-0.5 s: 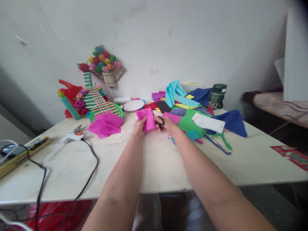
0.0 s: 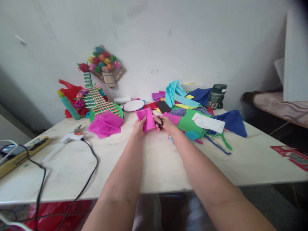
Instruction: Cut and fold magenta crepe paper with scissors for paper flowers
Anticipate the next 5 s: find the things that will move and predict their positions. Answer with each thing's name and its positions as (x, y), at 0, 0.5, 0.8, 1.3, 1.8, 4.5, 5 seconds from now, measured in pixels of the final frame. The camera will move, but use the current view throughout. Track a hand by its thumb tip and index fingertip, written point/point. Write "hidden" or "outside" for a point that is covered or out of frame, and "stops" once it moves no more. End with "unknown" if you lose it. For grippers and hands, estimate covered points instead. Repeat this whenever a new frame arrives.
black-handled scissors: (157, 120) (157, 119) (157, 119) (157, 118) (157, 119) (164, 111) (161, 112)
right hand: (151, 116)/(156, 123) (154, 115)/(155, 123) (154, 114)/(155, 123) (154, 114)/(156, 122) (153, 116)/(154, 121) (158, 116)/(161, 112) (156, 117)/(159, 113)

